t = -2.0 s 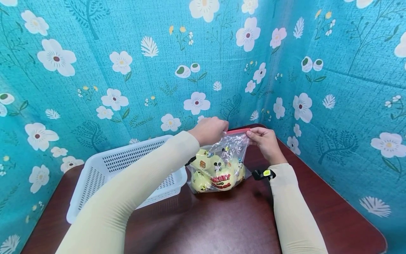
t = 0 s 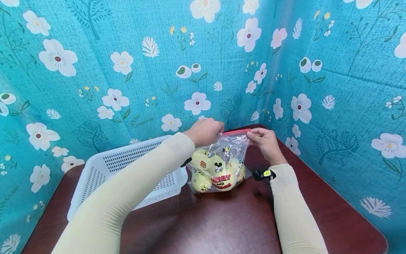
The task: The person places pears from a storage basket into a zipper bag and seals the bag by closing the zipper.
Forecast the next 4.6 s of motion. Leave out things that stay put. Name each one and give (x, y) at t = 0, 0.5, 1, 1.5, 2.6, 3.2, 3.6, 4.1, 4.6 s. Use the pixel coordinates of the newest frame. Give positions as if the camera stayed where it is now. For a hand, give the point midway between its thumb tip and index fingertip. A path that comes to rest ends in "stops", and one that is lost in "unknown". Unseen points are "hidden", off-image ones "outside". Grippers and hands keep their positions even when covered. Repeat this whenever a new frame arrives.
left hand: (224, 135) (223, 135) (221, 136) (220, 137) (217, 137) (216, 137) (215, 138) stops

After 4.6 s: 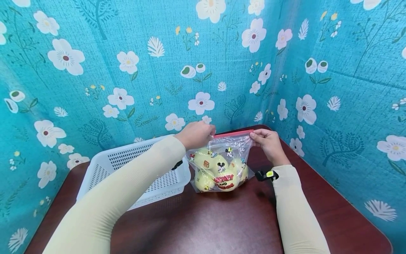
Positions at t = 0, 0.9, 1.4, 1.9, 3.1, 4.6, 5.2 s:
left hand: (216, 138) (213, 138) (212, 138) (210, 139) (207, 138) (201, 140) (199, 141)

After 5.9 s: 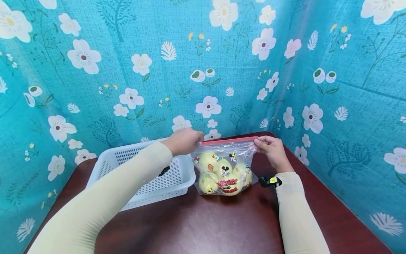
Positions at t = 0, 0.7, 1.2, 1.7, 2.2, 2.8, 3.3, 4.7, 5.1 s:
left hand: (204, 144) (201, 144) (199, 144) (197, 144) (195, 145) (194, 145) (192, 145) (191, 146) (196, 145)
right hand: (258, 140) (258, 140) (258, 140) (258, 140) (257, 140) (257, 140) (258, 140) (261, 138) (270, 139)

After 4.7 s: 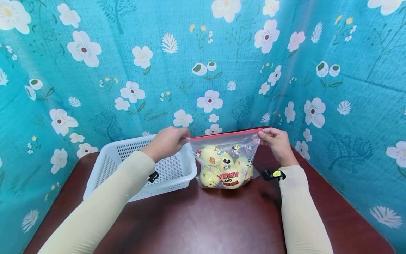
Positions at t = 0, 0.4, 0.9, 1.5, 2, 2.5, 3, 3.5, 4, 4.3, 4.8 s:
clear Mickey-print zipper bag of pears: (226, 160) (230, 161) (239, 179) (235, 175) (233, 170) (230, 173) (229, 172) (227, 170) stops
left hand: (192, 141) (198, 140) (202, 153) (197, 143) (202, 140) (235, 175) (235, 170) (231, 168) (228, 164) unknown
right hand: (263, 133) (272, 134) (286, 143) (262, 134) (256, 141) (255, 141) (236, 167) (235, 164) (232, 159) (232, 159) (236, 161)

